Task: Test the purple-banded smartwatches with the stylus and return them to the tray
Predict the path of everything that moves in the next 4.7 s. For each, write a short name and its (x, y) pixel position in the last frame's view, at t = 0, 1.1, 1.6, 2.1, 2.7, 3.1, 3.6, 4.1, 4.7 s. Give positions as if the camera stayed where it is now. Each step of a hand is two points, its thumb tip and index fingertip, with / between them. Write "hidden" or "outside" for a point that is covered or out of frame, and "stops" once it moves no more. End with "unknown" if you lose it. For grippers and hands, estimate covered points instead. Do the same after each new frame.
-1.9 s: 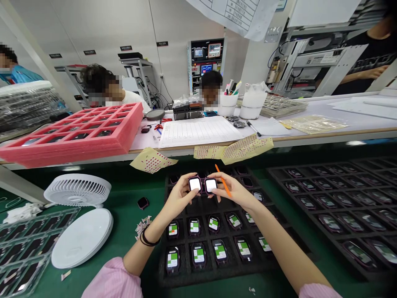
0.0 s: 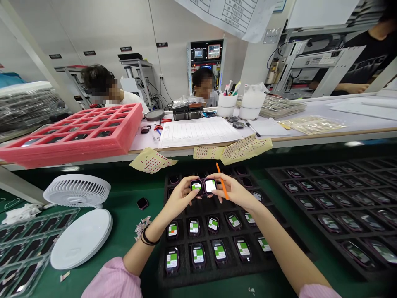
left hand: (200, 189)/(199, 179) (198, 185)/(200, 183) (201, 191)/(200, 180) (197, 184)/(199, 186) (203, 195)/(199, 182) (200, 186)/(197, 187) (200, 189)/(200, 178) (202, 192)/(198, 180) (203, 197)/(198, 178)
right hand: (210, 191)/(207, 180) (213, 180)/(211, 181) (211, 184)/(213, 182) (211, 190)/(210, 180) (210, 192)/(211, 178) (211, 190)/(208, 179) (212, 184)/(212, 178) stops

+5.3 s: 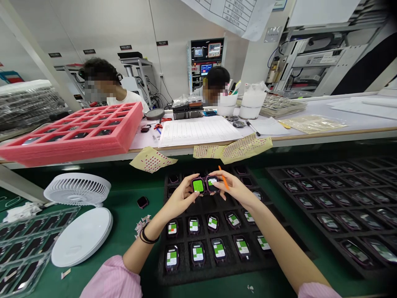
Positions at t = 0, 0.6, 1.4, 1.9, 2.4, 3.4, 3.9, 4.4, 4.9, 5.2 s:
orange stylus: (223, 177) (223, 177) (215, 192) (218, 195) (216, 194) (244, 190) (246, 196) (242, 197) (220, 190) (223, 189)
purple smartwatch: (198, 186) (199, 187) (199, 197) (198, 201) (198, 203) (197, 194) (199, 194) (198, 194) (194, 194) (193, 194)
purple smartwatch: (212, 185) (212, 185) (207, 194) (206, 199) (208, 199) (204, 192) stops
left hand: (201, 192)/(200, 175) (204, 194)/(202, 177) (200, 200)/(207, 186) (208, 207)/(212, 189) (210, 208)/(214, 191) (207, 201)/(203, 182) (208, 201)/(205, 183) (206, 202)/(206, 184) (208, 202)/(206, 182) (211, 206)/(206, 183)
right hand: (213, 183)/(209, 177) (213, 182)/(210, 177) (204, 195)/(199, 183) (209, 203)/(199, 191) (205, 208)/(197, 191) (240, 183)/(221, 193) (238, 189)/(220, 196) (236, 191)/(218, 201) (203, 195)/(219, 194) (207, 193)/(222, 193)

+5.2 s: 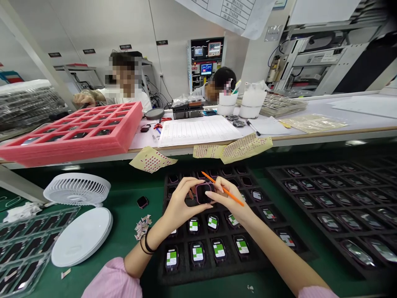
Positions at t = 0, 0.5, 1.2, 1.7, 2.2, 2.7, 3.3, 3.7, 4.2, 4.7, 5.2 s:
orange stylus: (223, 189) (223, 188) (224, 187) (192, 198) (267, 187) (258, 188) (243, 178) (227, 177) (227, 178) (227, 177) (229, 175)
purple smartwatch: (193, 194) (194, 193) (180, 179) (174, 207) (172, 207) (172, 207) (172, 207) hidden hidden hidden hidden
purple smartwatch: (204, 194) (205, 193) (208, 189) (189, 205) (191, 204) (191, 204) hidden hidden hidden hidden hidden
purple smartwatch: (241, 198) (241, 198) (241, 198) (241, 198) (241, 198) (241, 195) (212, 188) (201, 190) (201, 187) stops
purple smartwatch: (257, 195) (257, 195) (257, 195) (257, 195) (257, 195) (257, 194) (232, 184) (214, 184) (216, 184) (216, 185) (220, 180)
left hand: (211, 206)/(205, 183) (210, 205)/(205, 184) (186, 188)/(179, 171) (178, 210)/(177, 200) (238, 205)/(237, 198) (242, 203)/(242, 191) (217, 190)/(213, 181) (205, 186)/(204, 182) (206, 186)/(204, 182) (202, 183)/(204, 180) (207, 194)/(206, 175)
right hand: (207, 193)/(222, 193) (207, 192)/(222, 193) (210, 187)/(221, 191) (186, 204)/(193, 203) (260, 188)/(259, 188) (254, 187)/(251, 188) (229, 182)/(228, 176) (215, 178)/(212, 175) (215, 181)/(213, 177) (216, 181)/(213, 176) (218, 188)/(216, 173)

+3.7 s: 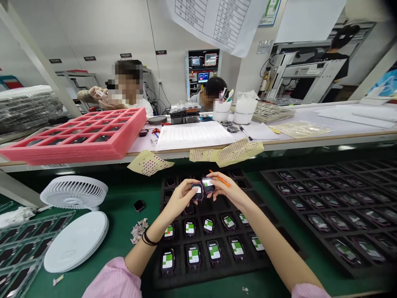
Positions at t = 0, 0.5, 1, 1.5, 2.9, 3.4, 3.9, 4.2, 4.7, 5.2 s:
right hand: (210, 180)/(207, 178) (210, 183)/(209, 179) (211, 183)/(208, 178) (212, 189)/(211, 175) (209, 189)/(208, 178) (209, 183)/(209, 182) (208, 191)/(209, 180) (208, 188)/(210, 181) (211, 182)/(208, 180) (211, 181)/(210, 179)

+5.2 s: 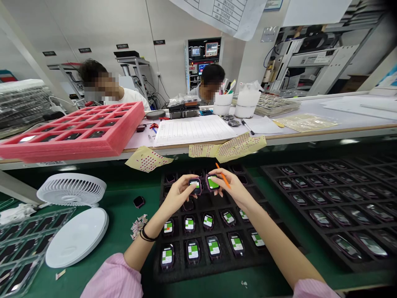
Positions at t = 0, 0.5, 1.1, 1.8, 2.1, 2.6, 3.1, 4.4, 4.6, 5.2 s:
left hand: (197, 184)/(198, 178) (193, 180)/(198, 178) (195, 182)/(197, 178) (198, 188)/(196, 177) (194, 180)/(194, 181) (196, 184)/(195, 174) (195, 183)/(194, 170) (191, 178)/(194, 176) (194, 183)/(193, 168) (191, 177)/(194, 179)
right hand: (210, 178)/(209, 175) (207, 188)/(208, 176) (208, 187)/(208, 175) (209, 183)/(209, 175) stops

